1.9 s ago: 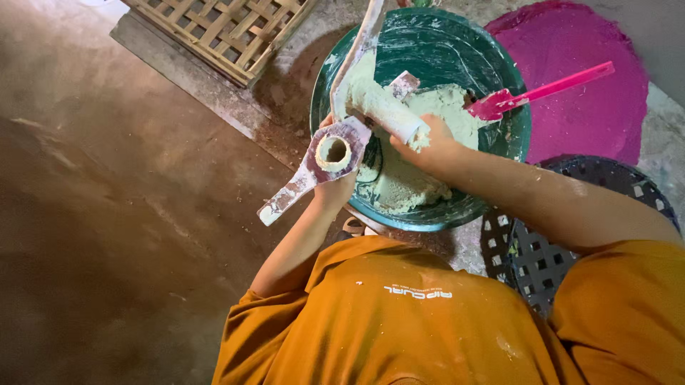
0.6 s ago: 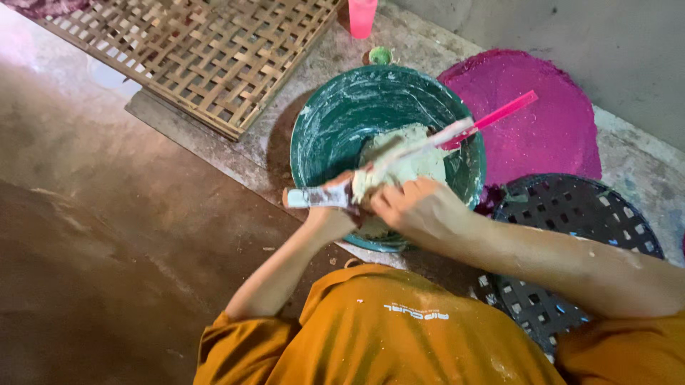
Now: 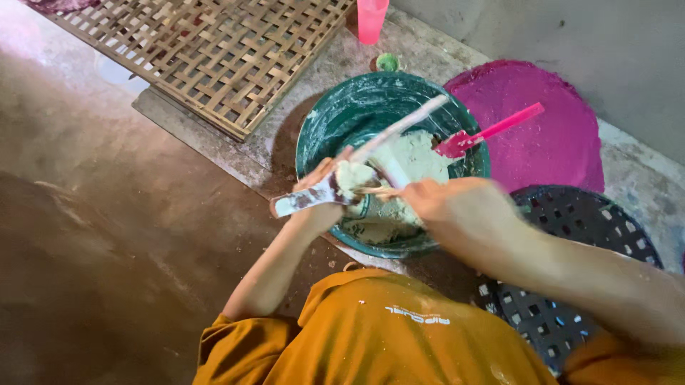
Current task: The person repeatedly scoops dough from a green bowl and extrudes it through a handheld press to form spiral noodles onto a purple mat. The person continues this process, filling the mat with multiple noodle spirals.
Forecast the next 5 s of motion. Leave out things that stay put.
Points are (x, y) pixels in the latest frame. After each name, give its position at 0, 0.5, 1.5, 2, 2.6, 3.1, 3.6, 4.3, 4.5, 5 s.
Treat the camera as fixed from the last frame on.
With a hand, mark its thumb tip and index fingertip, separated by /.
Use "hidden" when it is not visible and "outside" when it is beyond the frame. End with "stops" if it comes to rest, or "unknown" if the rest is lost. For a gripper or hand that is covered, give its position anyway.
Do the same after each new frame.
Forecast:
wooden noodle press: (351, 179) (360, 168) (342, 135) (356, 130) (313, 157) (319, 153) (325, 153) (341, 157) (337, 158) (335, 152)
metal spoon: (375, 191) (374, 185) (374, 175) (389, 177) (411, 214) stops
round purple mesh mat: (527, 128) (527, 128) (527, 128) (527, 128) (527, 128) (530, 135) (619, 102) (574, 158) (597, 150) (603, 250)
left hand: (347, 195)/(354, 150) (363, 179)/(356, 131) (344, 139)/(321, 97) (352, 127)/(324, 87) (329, 171)/(314, 155) (333, 176)/(322, 162) (340, 171)/(330, 159) (356, 164)/(343, 146) (352, 166)/(341, 149) (353, 172)/(339, 152)
right hand: (427, 206)/(417, 197) (388, 200)/(382, 179) (389, 196)/(381, 169) (405, 196)/(395, 173) (579, 143)/(589, 142) (580, 148)/(608, 156) outside (586, 153)/(582, 150) (612, 123)/(609, 116) (669, 289)/(659, 287)

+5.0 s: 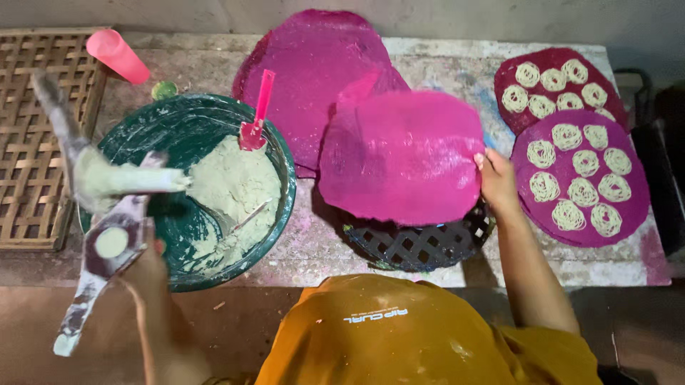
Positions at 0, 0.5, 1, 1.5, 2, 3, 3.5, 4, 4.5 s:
wooden noodle press: (112, 219) (390, 189) (448, 224) (422, 217) (504, 193) (418, 218) (406, 199) (402, 194) (414, 187)
round purple mesh mat: (401, 157) (417, 178) stops
left hand: (148, 224)/(120, 216) (375, 220)/(383, 199) (424, 247)/(428, 231) (421, 243)/(425, 224) (379, 114)/(367, 106) (345, 140)/(396, 129) (337, 149)/(347, 145) (334, 136)/(345, 140) (352, 134)/(382, 138)
right hand: (476, 154)/(472, 155) (483, 184)/(514, 157) (513, 239)/(518, 178) (468, 241)/(437, 199) (492, 250)/(486, 212) (471, 234)/(427, 251) (445, 219)/(441, 250) (438, 211)/(443, 249) (450, 204)/(450, 227)

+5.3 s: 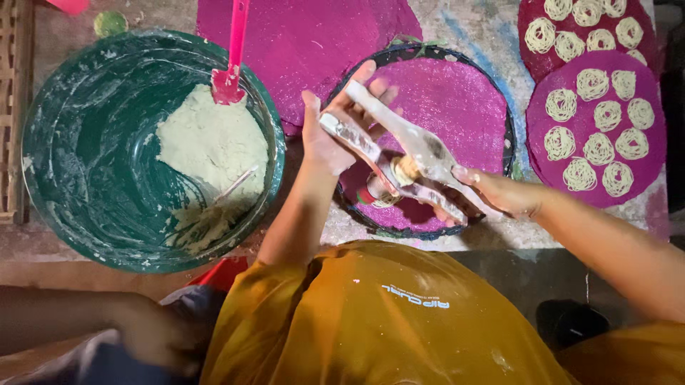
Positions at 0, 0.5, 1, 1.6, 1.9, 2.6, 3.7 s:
wooden noodle press: (412, 164) (382, 126) (391, 105) (406, 91) (438, 84) (420, 141) (410, 116)
round purple mesh mat: (426, 141) (426, 141) (426, 141) (425, 146) (427, 150) (450, 162) (450, 162)
round black lattice tray: (422, 141) (422, 141) (422, 141) (422, 146) (424, 150) (450, 164) (450, 164)
left hand: (300, 93)/(365, 75) (292, 70)/(315, 79) (298, 52)/(324, 60) (353, 113)/(354, 87) (338, 126)/(333, 98) (344, 107)/(363, 84) (321, 69)/(340, 82)
right hand: (460, 169)/(441, 204) (422, 136)/(429, 163) (427, 120)/(435, 144) (434, 114)/(428, 127) (463, 111)/(452, 130) (460, 150)/(452, 187) (441, 128)/(453, 148)

